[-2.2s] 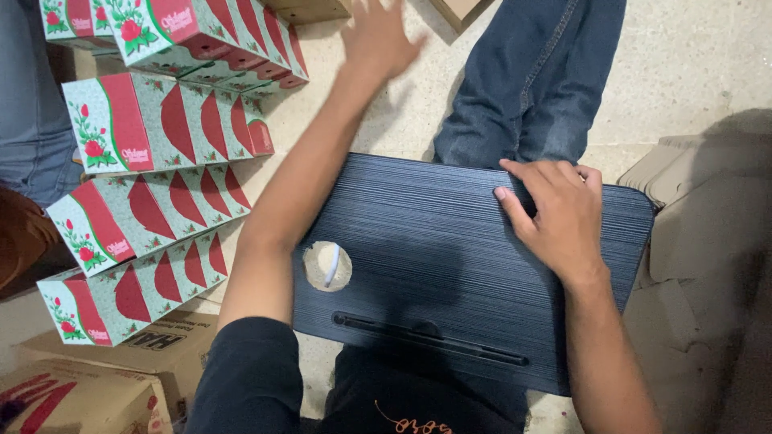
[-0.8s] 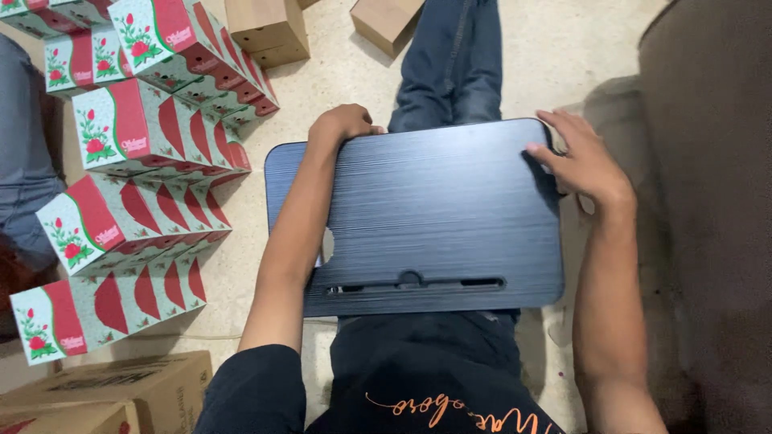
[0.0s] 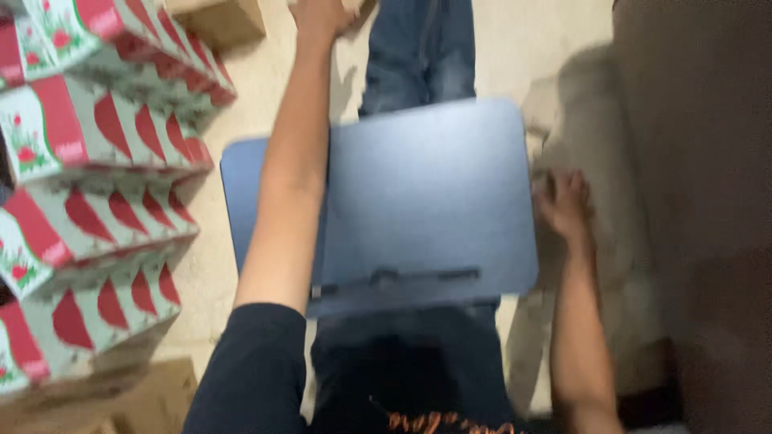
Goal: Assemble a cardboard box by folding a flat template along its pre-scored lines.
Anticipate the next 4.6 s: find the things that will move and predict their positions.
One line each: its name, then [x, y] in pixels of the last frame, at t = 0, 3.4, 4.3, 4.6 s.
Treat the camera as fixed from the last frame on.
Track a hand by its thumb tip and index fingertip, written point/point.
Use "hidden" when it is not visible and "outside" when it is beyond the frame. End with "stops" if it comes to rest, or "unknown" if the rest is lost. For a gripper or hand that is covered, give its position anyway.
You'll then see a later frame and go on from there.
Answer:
small brown cardboard box: [355, 12] hidden hidden outside
right hand: [535, 193]/[550, 174] [599, 247]/[621, 225] [689, 243]/[688, 241] [714, 251]/[713, 239]

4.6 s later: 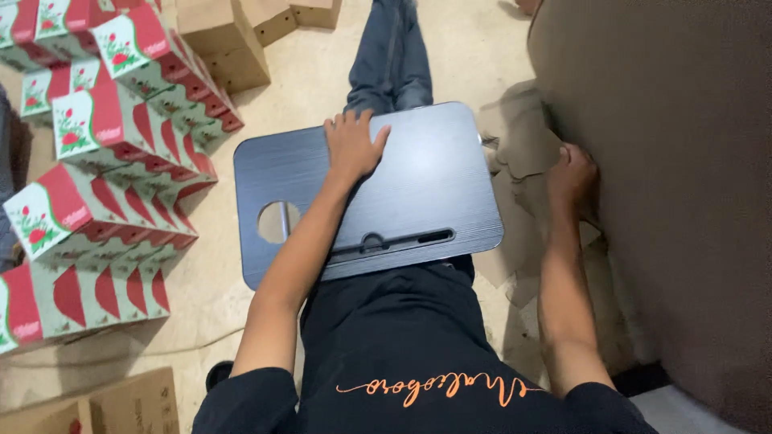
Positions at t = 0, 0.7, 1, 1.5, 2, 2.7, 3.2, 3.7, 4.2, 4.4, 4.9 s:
flat cardboard box template: [531, 151] [539, 164] [543, 211] [570, 166] [507, 178] [380, 268] [391, 242] [394, 240] [405, 234] [407, 228] [394, 221]
left hand: [388, 127]/[368, 114] [388, 135]/[370, 122] [387, 141]/[369, 127] [387, 138]/[368, 123] [384, 138]/[366, 124] [380, 142]/[369, 121] [374, 146]/[371, 124] [371, 144]/[369, 125] [339, 163]/[339, 130] [351, 229]/[346, 171] [392, 252]/[366, 196]
right hand: [562, 151]/[558, 145] [541, 177]/[538, 172] [510, 200]/[510, 198] [606, 192]/[600, 186] [590, 263]/[594, 250] [402, 313]/[386, 287] [468, 202]/[495, 167] [472, 208]/[489, 191] [503, 206]/[515, 202] [510, 197]/[520, 199] [495, 199]/[500, 193]

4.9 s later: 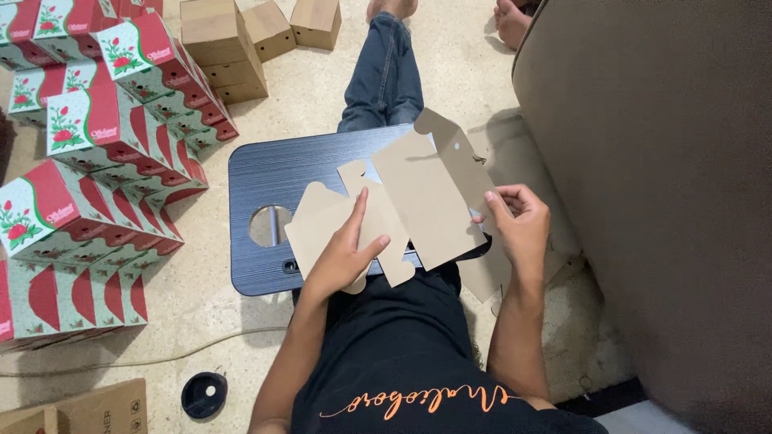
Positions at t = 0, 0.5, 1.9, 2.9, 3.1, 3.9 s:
flat cardboard box template: [392, 211] [386, 205] [339, 228] [334, 219] stops
left hand: [391, 237]/[366, 186] [406, 270]/[384, 202] [359, 278]/[368, 232] [394, 250]/[393, 217] [398, 252]/[392, 218] [400, 253]/[391, 221]
right hand: [487, 194]/[490, 190] [493, 191]/[497, 176] [413, 247]/[401, 221] [411, 263]/[404, 243] [409, 271]/[400, 253] [413, 221]/[401, 204]

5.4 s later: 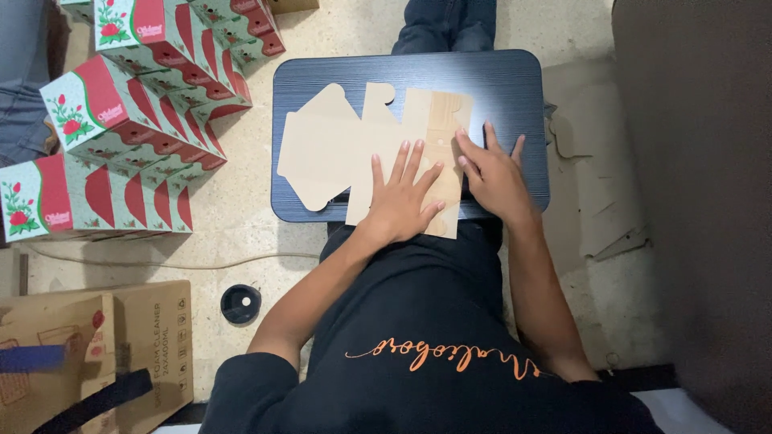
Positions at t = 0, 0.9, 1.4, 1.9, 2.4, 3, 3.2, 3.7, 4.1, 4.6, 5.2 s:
flat cardboard box template: [378, 154] [376, 152] [376, 147] [370, 143] [396, 140] [423, 142] stops
left hand: [444, 202]/[440, 166] [461, 216]/[439, 168] [453, 211]/[439, 164] [430, 187]/[439, 154] [389, 164]/[405, 117] [407, 169]/[401, 130] [429, 184]/[401, 131] [439, 191]/[400, 132] stops
right hand: [460, 160]/[456, 134] [453, 175]/[453, 147] [468, 166]/[460, 154] [473, 165]/[467, 157] [470, 167]/[467, 160] [447, 186]/[459, 189] [444, 190]/[457, 193] [440, 185]/[454, 190] [452, 167]/[464, 174] [475, 138]/[485, 145] [444, 181]/[455, 185]

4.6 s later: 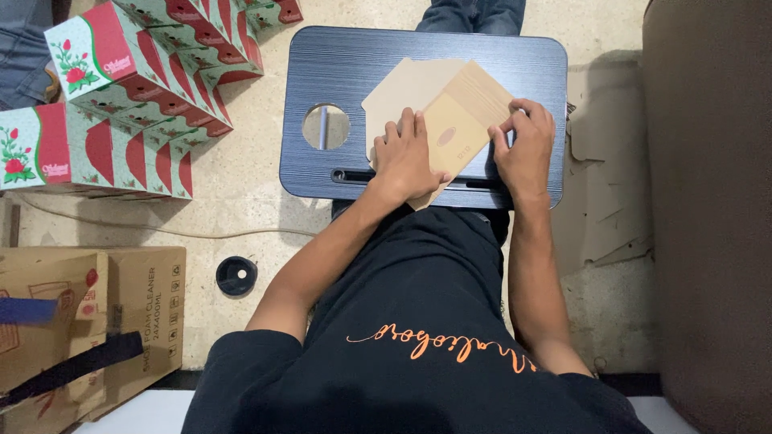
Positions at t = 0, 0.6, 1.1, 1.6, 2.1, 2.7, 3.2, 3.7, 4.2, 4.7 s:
flat cardboard box template: [440, 125] [439, 126] [440, 126] [440, 124] [439, 125] [448, 124] [492, 130] [453, 133] [421, 133] [420, 129]
left hand: [449, 178]/[418, 117] [447, 177]/[416, 117] [447, 177]/[416, 116] [447, 178]/[417, 116] [448, 177]/[416, 116] [437, 151]/[434, 85] [392, 115]/[417, 122] [378, 119]/[380, 130] [402, 111]/[408, 79] [433, 144]/[423, 99]
right hand: [492, 128]/[502, 135] [456, 169]/[467, 174] [480, 144]/[492, 151] [495, 133]/[503, 140] [460, 168]/[472, 174] [503, 134]/[511, 145] [525, 134]/[524, 134] [545, 153]/[546, 106] [457, 172]/[456, 159] [473, 148]/[464, 160]

